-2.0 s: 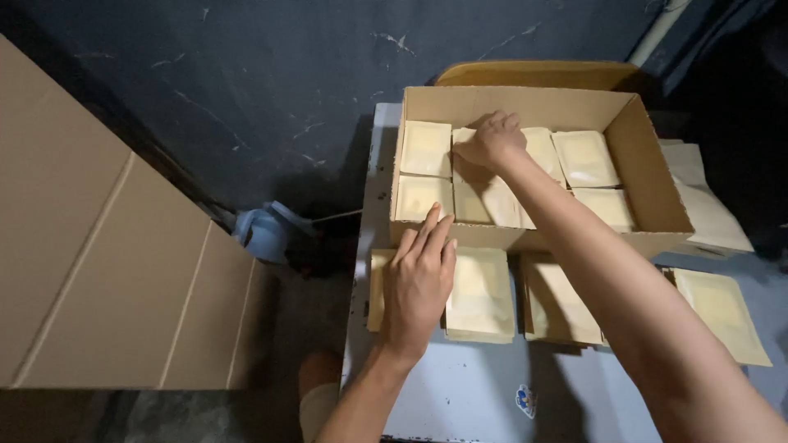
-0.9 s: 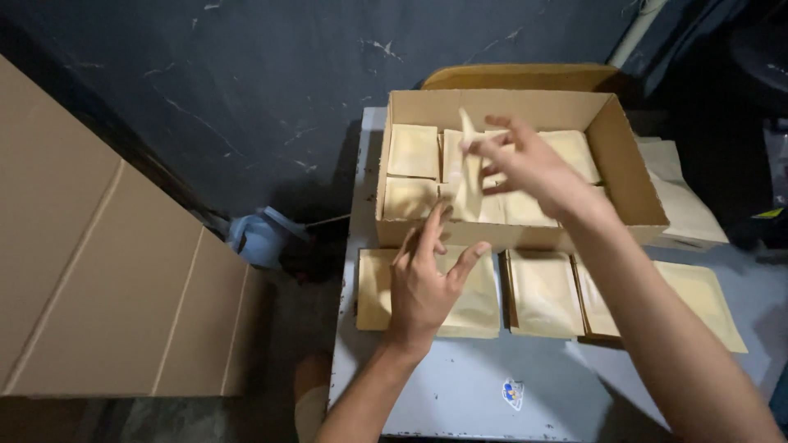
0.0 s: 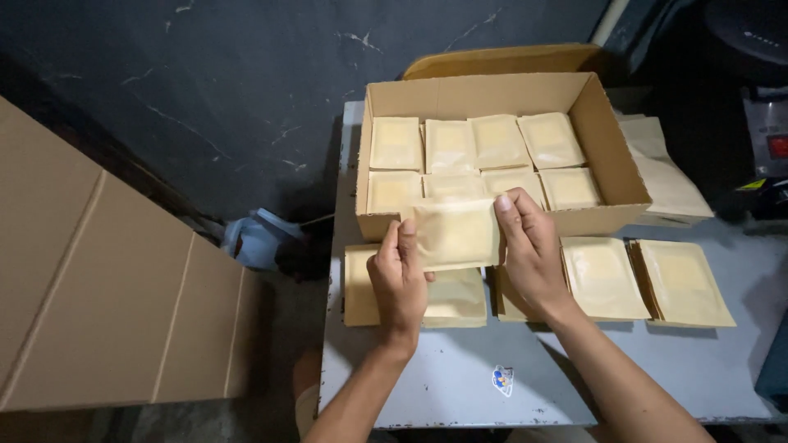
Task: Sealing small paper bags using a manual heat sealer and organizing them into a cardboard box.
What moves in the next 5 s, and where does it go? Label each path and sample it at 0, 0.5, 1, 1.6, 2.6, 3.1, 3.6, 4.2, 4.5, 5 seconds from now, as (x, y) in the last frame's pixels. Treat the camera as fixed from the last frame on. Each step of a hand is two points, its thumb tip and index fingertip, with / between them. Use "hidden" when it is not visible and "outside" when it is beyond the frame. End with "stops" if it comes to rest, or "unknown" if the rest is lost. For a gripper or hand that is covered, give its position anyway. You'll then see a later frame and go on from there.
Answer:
small tan paper bag: (456, 235) (489, 300) (524, 270) (673, 318) outside outside outside stops
left hand: (406, 226)/(423, 240) (467, 253)/(448, 279) (511, 264)/(495, 261) (661, 287)/(628, 283) outside outside outside outside outside outside
right hand: (512, 197)/(495, 222) (473, 269)/(473, 258) (544, 285)/(551, 259) (757, 301)/(724, 317) outside outside outside outside outside outside

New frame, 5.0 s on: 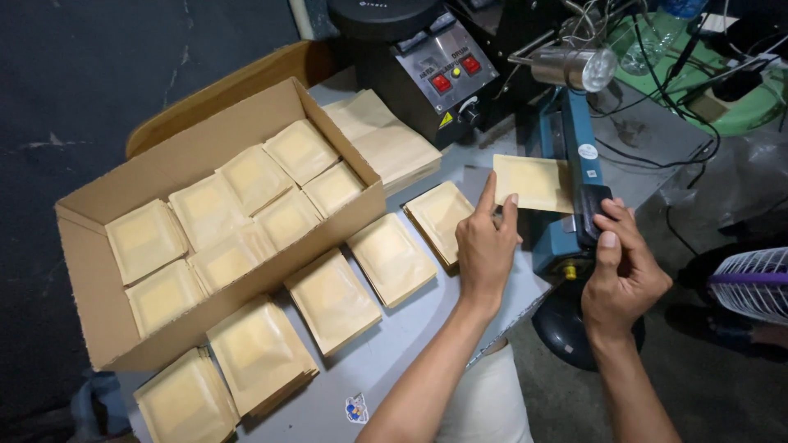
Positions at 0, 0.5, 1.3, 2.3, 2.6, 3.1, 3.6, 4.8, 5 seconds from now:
left hand: (514, 201)/(494, 172) (513, 206)/(498, 179) (515, 206)/(497, 180) (519, 208)/(496, 179) (523, 215)/(498, 176) (513, 214)/(498, 178) (510, 211)/(511, 187) (507, 158)/(489, 154) (506, 155)/(491, 151)

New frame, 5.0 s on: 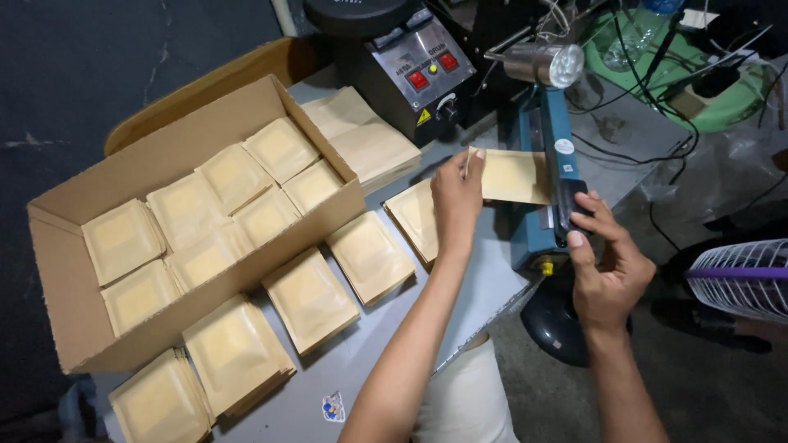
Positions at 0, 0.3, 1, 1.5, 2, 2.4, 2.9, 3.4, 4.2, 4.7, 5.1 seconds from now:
small tan paper bag: (510, 176) (512, 177) (507, 176) (509, 177) (510, 178) (511, 178) (509, 179) (509, 179) (478, 198) (358, 234) (303, 246)
blue heat sealer with lever: (558, 166) (559, 170) (556, 171) (556, 171) (557, 171) (557, 171) (556, 171) (557, 171) (565, 163) (469, 223) (469, 223)
left hand: (480, 153)/(468, 150) (473, 157)/(466, 148) (462, 170)/(456, 151) (463, 172)/(459, 152) (462, 176)/(461, 155) (463, 176)/(462, 155) (462, 177)/(462, 156) (471, 175)/(460, 156) (444, 215)/(432, 195) (327, 276)/(322, 269) (305, 285)/(295, 288)
right hand: (575, 232)/(577, 214) (572, 238)/(578, 220) (571, 239)/(576, 223) (572, 237)/(576, 222) (574, 240)/(579, 223) (573, 240)/(578, 224) (573, 240)/(577, 225) (573, 240)/(577, 225) (602, 210)/(602, 186) (420, 229)/(419, 190) (308, 177)/(346, 209)

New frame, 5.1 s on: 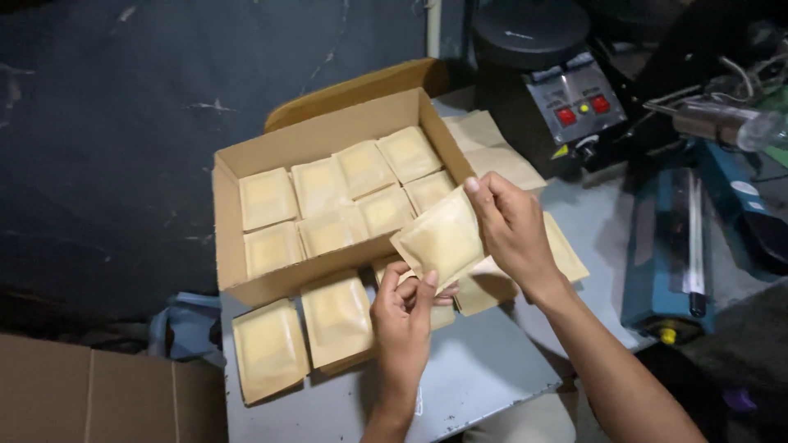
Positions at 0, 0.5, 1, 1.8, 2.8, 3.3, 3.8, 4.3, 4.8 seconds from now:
small tan paper bag: (443, 239) (360, 259) (368, 281) (352, 284) (379, 308) (359, 298) (353, 307) (355, 289) (344, 275)
left hand: (433, 274)/(420, 274) (351, 228)/(354, 233) (343, 247)/(336, 280) (330, 256)/(330, 276) (364, 288)/(356, 289) (340, 262)/(341, 280) (339, 255)/(346, 271) (336, 264)/(341, 282) (299, 256)/(311, 272)
right hand: (471, 179)/(495, 215) (361, 207)/(372, 220) (362, 254)/(385, 247) (354, 246)/(365, 252) (372, 265)/(383, 267) (363, 274)/(365, 262) (354, 275)/(338, 258) (356, 265)/(358, 262) (372, 240)/(377, 250)

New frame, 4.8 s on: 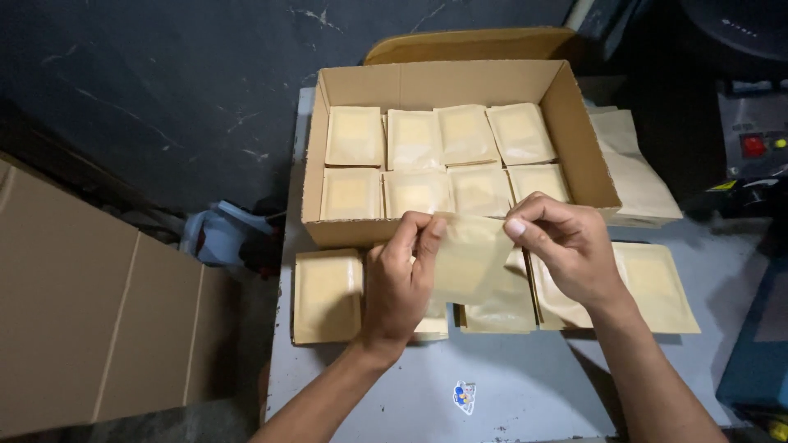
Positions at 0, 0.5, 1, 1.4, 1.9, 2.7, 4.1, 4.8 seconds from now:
small tan paper bag: (470, 258) (470, 269) (481, 286) (475, 278) (465, 265) (495, 232) (389, 294) (294, 314)
left hand: (435, 224)/(438, 244) (449, 226)/(454, 238) (475, 248)/(468, 255) (459, 236)/(455, 253) (428, 222)/(436, 240) (447, 231)/(459, 250) (364, 298)/(361, 291) (270, 304)/(269, 291)
right hand: (509, 228)/(510, 241) (505, 246)/(503, 247) (494, 248)/(492, 243) (483, 259)/(487, 257) (482, 271)/(485, 246) (567, 209)/(555, 160) (428, 287)/(436, 217) (344, 296)/(340, 283)

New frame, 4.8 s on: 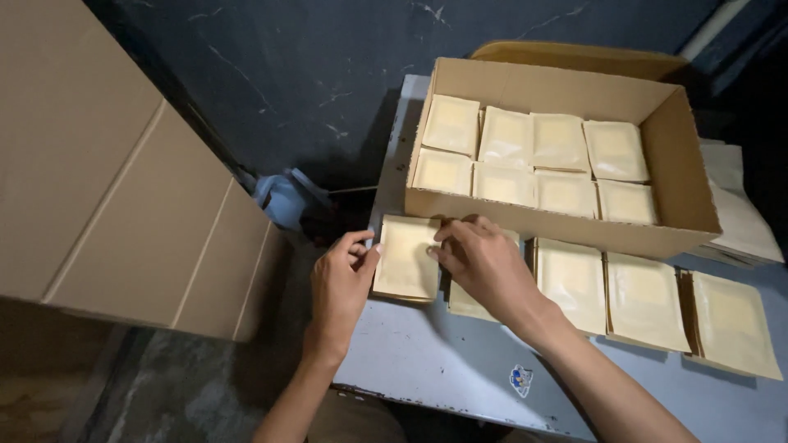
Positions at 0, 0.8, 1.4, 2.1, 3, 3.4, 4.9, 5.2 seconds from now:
small tan paper bag: (408, 256) (415, 250) (437, 245) stops
small tan paper bag: (504, 186) (504, 186) (504, 186) (505, 182) (544, 188) (546, 219) (533, 194) (550, 221)
left hand: (375, 248)/(373, 239) (384, 243)/(379, 223) (439, 197)/(446, 181) (438, 199)/(447, 182) (497, 162)/(506, 184) (525, 186)/(520, 207) (500, 176)/(500, 187) (535, 201)/(523, 212)
right hand: (441, 256)/(439, 244) (412, 307)/(418, 260) (467, 234)/(474, 217) (513, 204)/(514, 166) (593, 187)/(591, 159) (576, 207)/(572, 189) (572, 217)/(561, 193) (612, 197)/(592, 217)

